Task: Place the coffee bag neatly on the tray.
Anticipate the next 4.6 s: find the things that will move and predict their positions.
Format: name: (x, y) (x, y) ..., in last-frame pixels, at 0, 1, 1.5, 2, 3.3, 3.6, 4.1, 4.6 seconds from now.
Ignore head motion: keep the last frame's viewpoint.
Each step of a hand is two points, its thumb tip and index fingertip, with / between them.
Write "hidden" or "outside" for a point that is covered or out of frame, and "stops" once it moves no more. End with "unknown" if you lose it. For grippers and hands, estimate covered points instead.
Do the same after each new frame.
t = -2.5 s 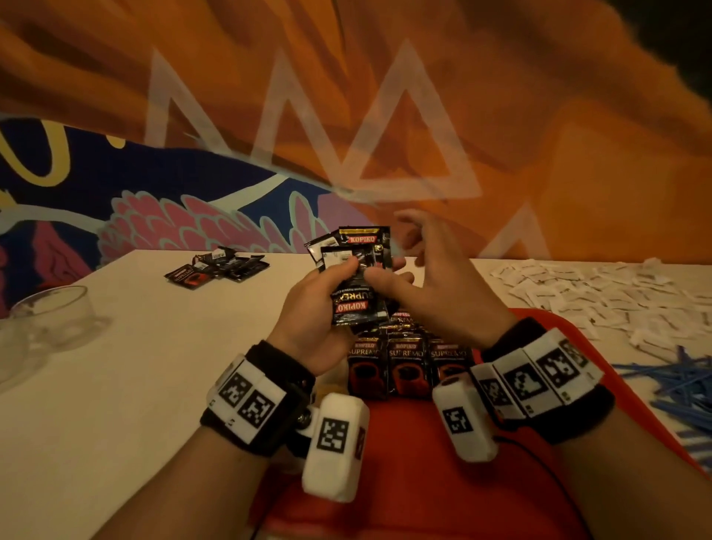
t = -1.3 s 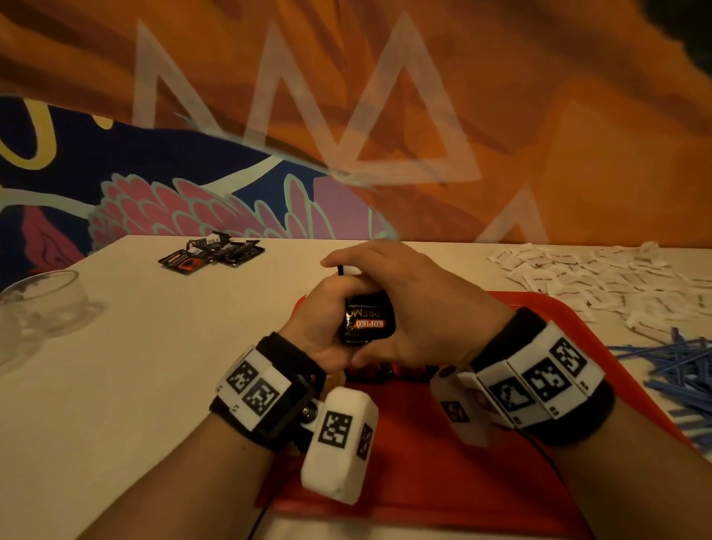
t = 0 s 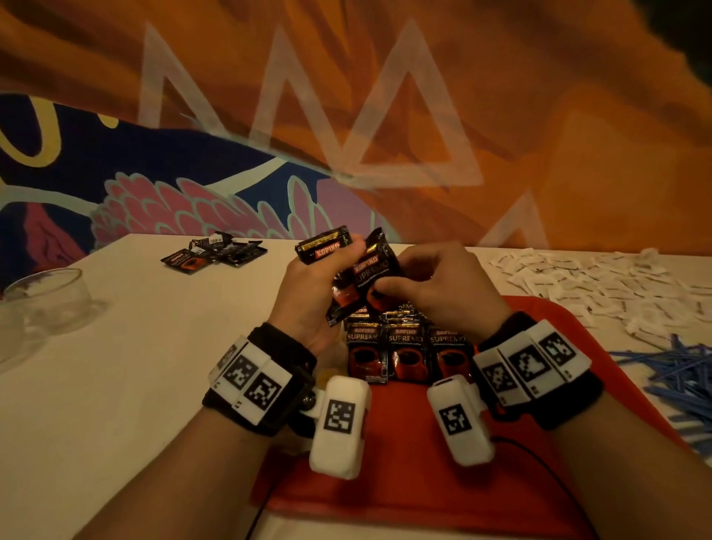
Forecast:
small stack of black coffee sachets: (332, 265) (271, 270) (280, 273) (311, 271) (314, 276) stops
black Kopiko coffee sachet: (373, 269) (368, 369) stops
black Kopiko coffee sachet: hidden hidden hidden hidden (389, 309) (417, 365) (406, 369) (405, 373)
left hand: (362, 248)/(363, 240) (275, 236)/(282, 237) (286, 240)/(295, 241) (326, 255)/(336, 253) (335, 233)/(345, 246) (322, 239)/(332, 247) (323, 242)/(333, 248) (319, 262)/(337, 255)
right hand: (376, 283)/(380, 278) (379, 372)/(390, 361) (372, 373)/(382, 348) (379, 315)/(386, 309) (401, 323)/(410, 326) (440, 374)/(444, 369) (427, 377)/(432, 352) (422, 361)/(431, 340)

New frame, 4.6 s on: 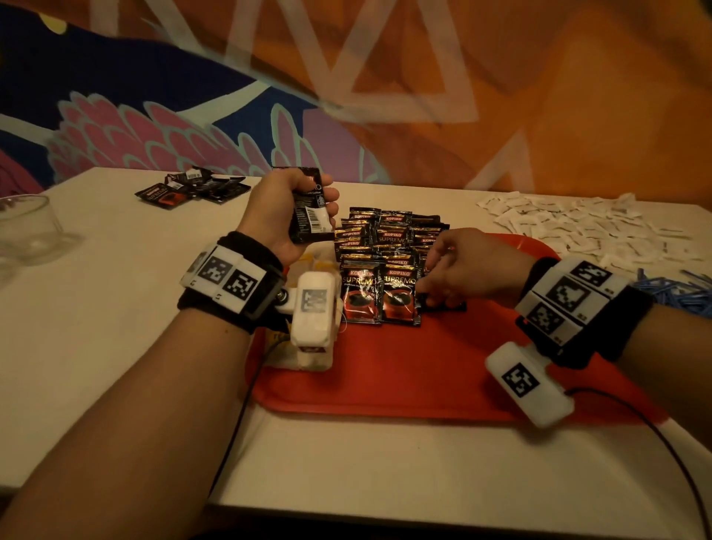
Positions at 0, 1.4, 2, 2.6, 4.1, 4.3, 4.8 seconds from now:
small stack of black coffee sachets: (308, 208) (308, 174) (302, 178) (317, 176) (326, 198) (335, 198) (331, 208)
black Kopiko coffee sachet: hidden (361, 172) (347, 195) (366, 200) (439, 287) stops
left hand: (313, 187)/(331, 181) (339, 151)/(342, 147) (335, 155)/(333, 147) (345, 147)/(350, 166) (338, 177)/(351, 176) (353, 176)/(356, 178) (332, 127)/(363, 191)
right hand: (414, 287)/(423, 268) (360, 187)/(380, 160) (357, 207)/(362, 200) (381, 218)/(385, 219) (425, 253)/(441, 242) (391, 204)/(403, 200) (391, 161)/(382, 144)

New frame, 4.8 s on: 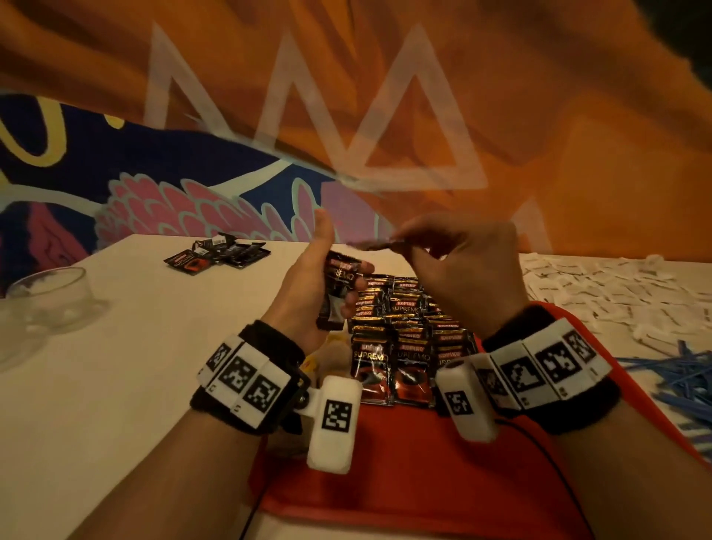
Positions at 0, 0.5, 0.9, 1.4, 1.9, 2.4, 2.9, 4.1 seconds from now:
small stack of black coffee sachets: (339, 287) (329, 252) (327, 250) (328, 250) (297, 273) (296, 274) (301, 270) hidden
black Kopiko coffee sachet: (373, 243) (382, 256) (376, 262) (364, 279) (384, 381) (370, 390) stops
left hand: (340, 215)/(373, 269) (367, 245)/(366, 244) (361, 242)/(365, 230) (363, 243)/(345, 206) (304, 234)/(303, 238) (300, 240)/(299, 238) (297, 243)/(306, 242) (362, 245)/(357, 240)
right hand: (398, 243)/(389, 229) (379, 264)/(378, 255) (379, 277)/(371, 266) (363, 293)/(365, 303) (398, 385)/(408, 389) (383, 392)/(394, 398) (381, 381)/(399, 387) (358, 304)/(378, 284)

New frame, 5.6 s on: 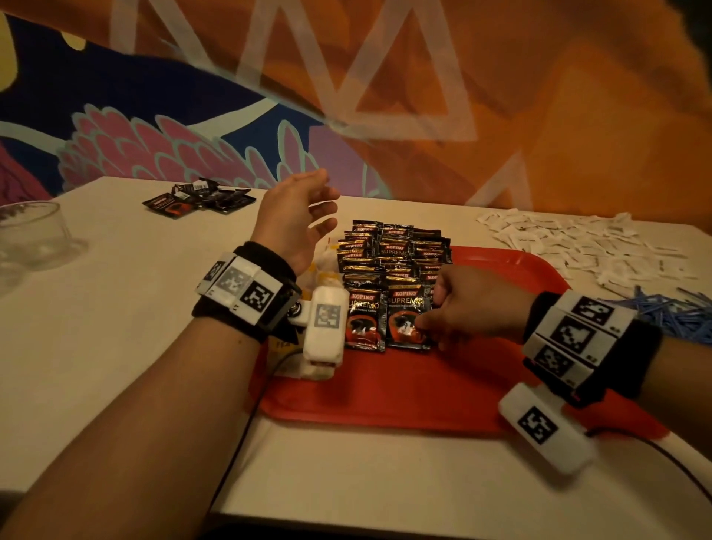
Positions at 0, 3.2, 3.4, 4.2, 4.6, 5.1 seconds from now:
loose bunch of black coffee sachets: (198, 199) hidden hidden (218, 275) (212, 327) (173, 359)

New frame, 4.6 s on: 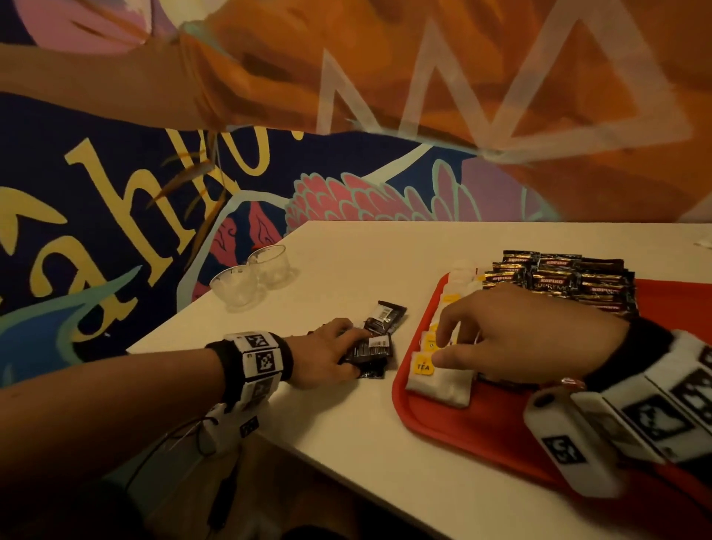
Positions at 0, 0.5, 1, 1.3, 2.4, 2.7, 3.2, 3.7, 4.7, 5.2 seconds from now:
loose bunch of black coffee sachets: (370, 343) (345, 363) (341, 365) (345, 362) (335, 326) (344, 310) (405, 287) (419, 251) (455, 239) (539, 212)
red plastic tray: (595, 379) (595, 379) (595, 379) (595, 379) (595, 379) (595, 379) (595, 379) (632, 384) (577, 350) (572, 340)
left hand: (359, 371)/(367, 333) (349, 343)/(321, 310) (348, 383)/(339, 318) (348, 381)/(339, 343) (332, 327)/(317, 292) (348, 274)/(337, 274) (411, 277)/(410, 266) (422, 239)/(421, 231) (461, 228)/(462, 220) (553, 196)/(535, 183)
right hand: (422, 359)/(437, 354) (345, 356)/(372, 317) (346, 384)/(365, 351) (346, 371)/(357, 350) (342, 319)/(347, 314) (339, 310)/(342, 303) (412, 274)/(420, 259) (678, 455)/(687, 347) (590, 345)/(612, 284) (540, 215)/(544, 193)

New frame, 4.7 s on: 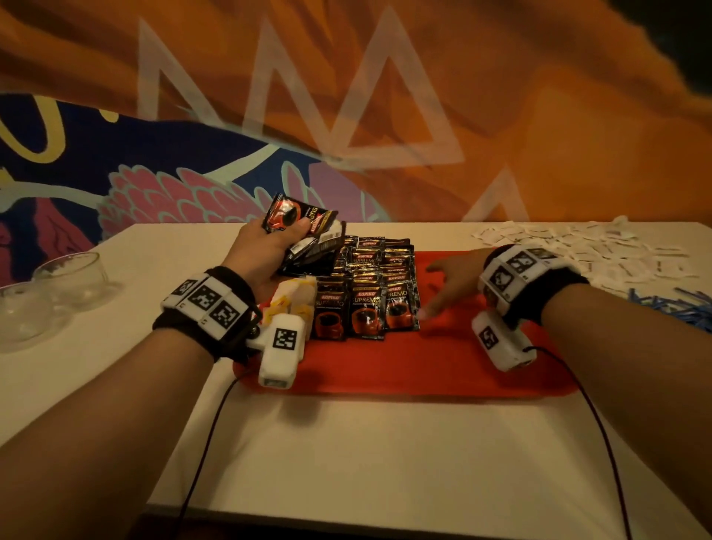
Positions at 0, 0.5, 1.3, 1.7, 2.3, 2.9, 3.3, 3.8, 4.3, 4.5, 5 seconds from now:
loose bunch of black coffee sachets: (305, 235) (372, 208) (359, 216) (351, 228) (358, 235) (355, 239) (364, 258) (362, 247) (367, 251) (370, 256) (373, 246)
left hand: (309, 223)/(310, 217) (380, 194)/(367, 184) (355, 205)/(343, 196) (351, 213)/(371, 211) (354, 216)/(383, 210) (342, 207)/(382, 209) (337, 197)/(397, 217) (330, 200)/(392, 212) (334, 204)/(398, 214) (335, 199)/(406, 215) (342, 204)/(397, 224)
right hand: (417, 316)/(427, 267) (371, 209)/(374, 192) (358, 219)/(364, 195) (349, 231)/(365, 208) (337, 279)/(329, 212) (338, 289)/(331, 211) (349, 310)/(335, 220) (344, 301)/(334, 220) (353, 306)/(330, 197) (361, 315)/(338, 228) (357, 276)/(349, 203)

